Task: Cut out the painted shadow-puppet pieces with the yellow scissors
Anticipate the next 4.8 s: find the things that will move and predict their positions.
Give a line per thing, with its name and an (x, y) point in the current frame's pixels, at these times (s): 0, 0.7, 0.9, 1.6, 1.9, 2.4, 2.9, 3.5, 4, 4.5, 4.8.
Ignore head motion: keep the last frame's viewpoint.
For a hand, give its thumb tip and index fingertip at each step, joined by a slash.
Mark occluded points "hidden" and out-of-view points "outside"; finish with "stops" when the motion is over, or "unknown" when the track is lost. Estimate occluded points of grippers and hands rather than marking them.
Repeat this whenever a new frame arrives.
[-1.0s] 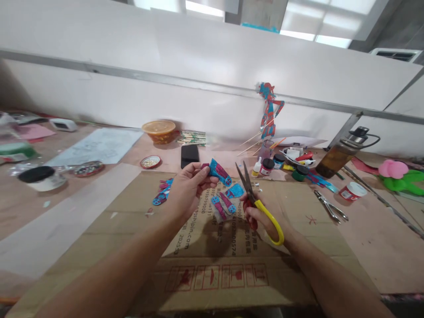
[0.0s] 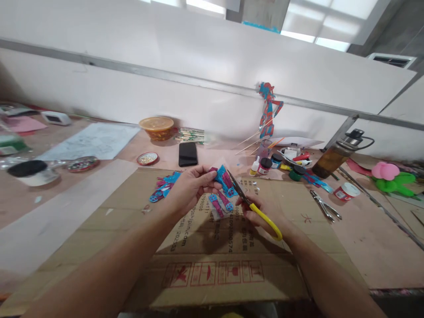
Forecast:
blue and magenta puppet piece: (225, 179) (234, 190) (237, 195) (243, 199) (244, 199) (243, 199) (244, 196) (243, 196) (242, 196) (240, 196) (228, 195)
left hand: (225, 174)/(214, 176) (234, 185)/(223, 187) (236, 187)/(226, 190) (241, 191)/(229, 199) (242, 191)/(229, 199) (244, 188)/(231, 197) (241, 186)/(231, 198) (240, 187)/(232, 198) (240, 185)/(233, 199) (237, 182)/(229, 192) (233, 178)/(225, 182)
right hand: (243, 217)/(236, 209) (240, 219)/(239, 212) (238, 220)/(237, 211) (237, 219)/(235, 216) (239, 221)/(239, 218) (239, 219)/(243, 216) (239, 219)/(241, 219) (239, 217)/(237, 217) (237, 216)/(233, 217) stops

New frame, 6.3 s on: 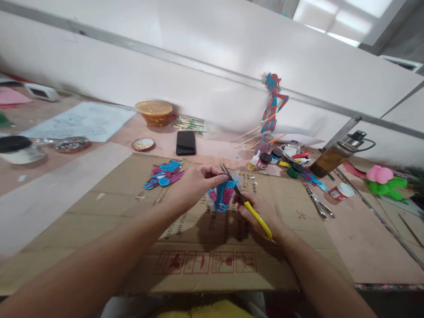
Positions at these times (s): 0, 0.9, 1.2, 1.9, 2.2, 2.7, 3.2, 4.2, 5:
blue and magenta puppet piece: (225, 194) (227, 195) (226, 191) (214, 190) (213, 191) stops

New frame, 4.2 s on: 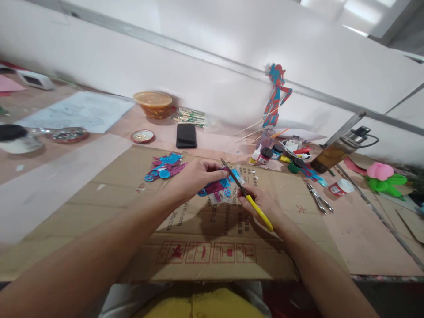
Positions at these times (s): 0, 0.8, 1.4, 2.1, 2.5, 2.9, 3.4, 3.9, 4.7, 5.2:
yellow-handled scissors: (246, 195) (246, 195) (245, 195) (245, 195) (245, 195) (251, 189) (250, 190) (261, 183) (245, 195) (244, 194)
blue and magenta puppet piece: (213, 186) (212, 186) (212, 186) (213, 186) (212, 186) (217, 189) (229, 195) (233, 178) (215, 160) (216, 162)
left hand: (233, 176)/(226, 180) (234, 176)/(227, 180) (235, 176)/(227, 180) (233, 176)/(228, 179) (235, 176)/(228, 179) (237, 182)/(231, 184) (230, 204)/(233, 202) (239, 185)/(235, 182) (226, 173)/(218, 172) (227, 175)/(219, 175)
right hand: (238, 199)/(238, 202) (235, 202)/(232, 201) (236, 201)/(233, 201) (236, 201)/(235, 203) (237, 200)/(237, 205) (238, 192)/(240, 194) (232, 197)/(238, 186) (240, 184)/(245, 173) (231, 202)/(231, 202) (233, 201)/(228, 201)

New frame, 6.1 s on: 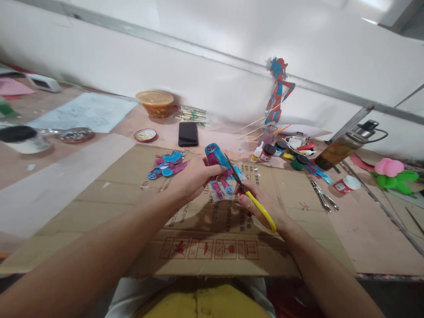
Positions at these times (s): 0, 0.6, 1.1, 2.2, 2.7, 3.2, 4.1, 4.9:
blue and magenta puppet piece: (217, 158) (217, 158) (218, 158) (219, 159) (217, 161) (219, 164) (227, 173) (219, 158)
left hand: (229, 171)/(220, 170) (229, 171)/(221, 171) (230, 172)/(222, 171) (228, 173)/(222, 172) (230, 166)/(221, 165) (231, 166)/(221, 167) (240, 173)/(222, 174) (228, 164)/(218, 162)

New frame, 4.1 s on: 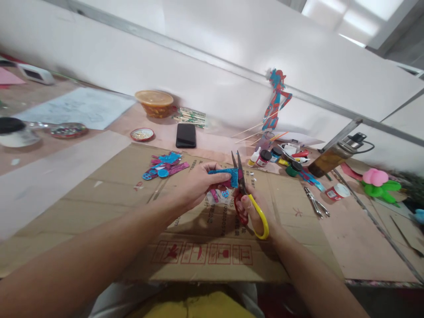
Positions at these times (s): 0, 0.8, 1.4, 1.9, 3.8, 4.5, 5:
blue and magenta puppet piece: (225, 177) (217, 162) (217, 165) stops
left hand: (238, 178)/(220, 178) (227, 168)/(216, 165) (225, 172)/(220, 169) (226, 173)/(220, 169) (230, 173)/(224, 170) (226, 175)/(220, 174) (227, 175)/(222, 174)
right hand: (233, 196)/(226, 190) (237, 196)/(232, 200) (236, 199)/(229, 201) (236, 199)/(229, 203) unknown

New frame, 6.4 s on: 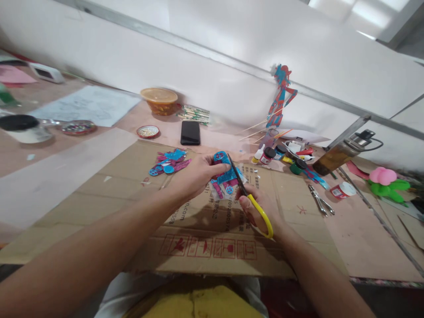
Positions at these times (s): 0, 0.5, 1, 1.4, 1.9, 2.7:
right hand: (233, 196)/(229, 200) (232, 197)/(230, 203) (232, 196)/(237, 206) (232, 197)/(238, 206) (234, 196)/(235, 204) (234, 196)/(235, 204)

